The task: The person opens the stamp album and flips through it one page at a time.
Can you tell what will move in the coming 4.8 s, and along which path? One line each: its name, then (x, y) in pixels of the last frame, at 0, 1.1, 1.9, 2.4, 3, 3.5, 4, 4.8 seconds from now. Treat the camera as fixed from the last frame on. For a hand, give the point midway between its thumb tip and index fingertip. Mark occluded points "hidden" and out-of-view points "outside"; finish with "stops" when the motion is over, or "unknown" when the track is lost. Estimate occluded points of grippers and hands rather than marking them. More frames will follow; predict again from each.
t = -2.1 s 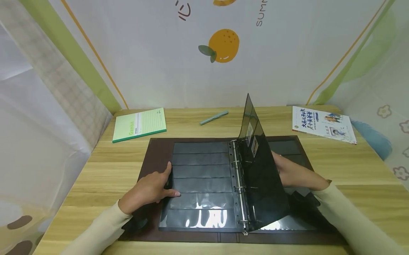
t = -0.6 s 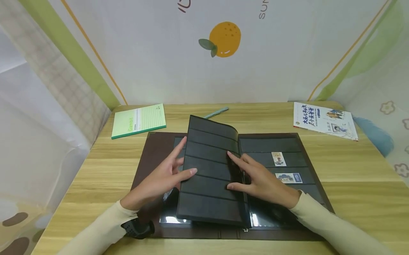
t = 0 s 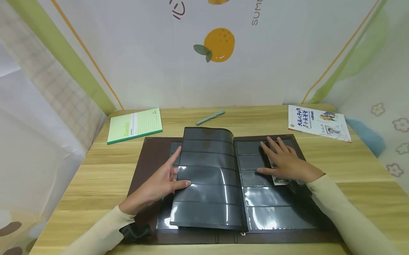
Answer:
black plastic stamp album page: (208, 177) (191, 180) (198, 183) stops
black album page with beige and blue stamps: (275, 183) (275, 183) (275, 183) (275, 183) (277, 179) (278, 178) (280, 178) (286, 173)
left hand: (185, 164) (163, 169) (169, 164) (180, 179) unknown

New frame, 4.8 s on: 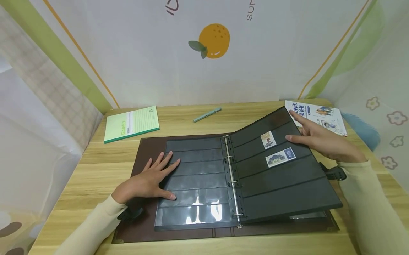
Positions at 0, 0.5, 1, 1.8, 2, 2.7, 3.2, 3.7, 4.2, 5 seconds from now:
black album page with beige and blue stamps: (278, 166) (273, 163) (253, 161) (203, 169) (201, 169) (203, 174) (204, 175) (194, 178) stops
right hand: (289, 122) (288, 120) (257, 151) (225, 175) (222, 177) (235, 163) (258, 149) unknown

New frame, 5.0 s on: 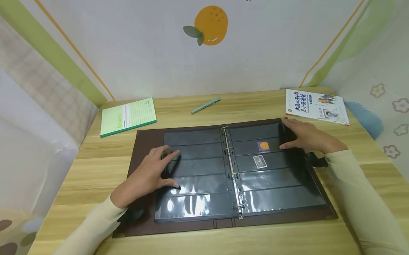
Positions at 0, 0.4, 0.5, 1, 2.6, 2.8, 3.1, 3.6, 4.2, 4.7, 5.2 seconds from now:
black album page with orange and gray stamps: (273, 167) (272, 166) (272, 166) (273, 165) (273, 159) (260, 158) (244, 156) (224, 152) (202, 160) (200, 168) (202, 170)
right hand: (282, 133) (283, 123) (284, 120) (287, 127) (285, 103) unknown

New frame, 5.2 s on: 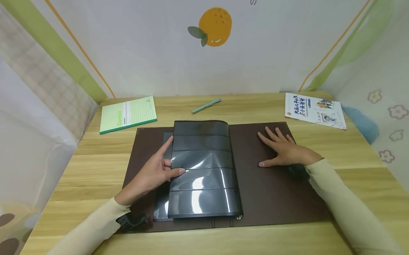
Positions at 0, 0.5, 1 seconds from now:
black album page with orange and gray stamps: (203, 169) (195, 176) (191, 176)
left hand: (178, 154) (167, 161) (161, 165)

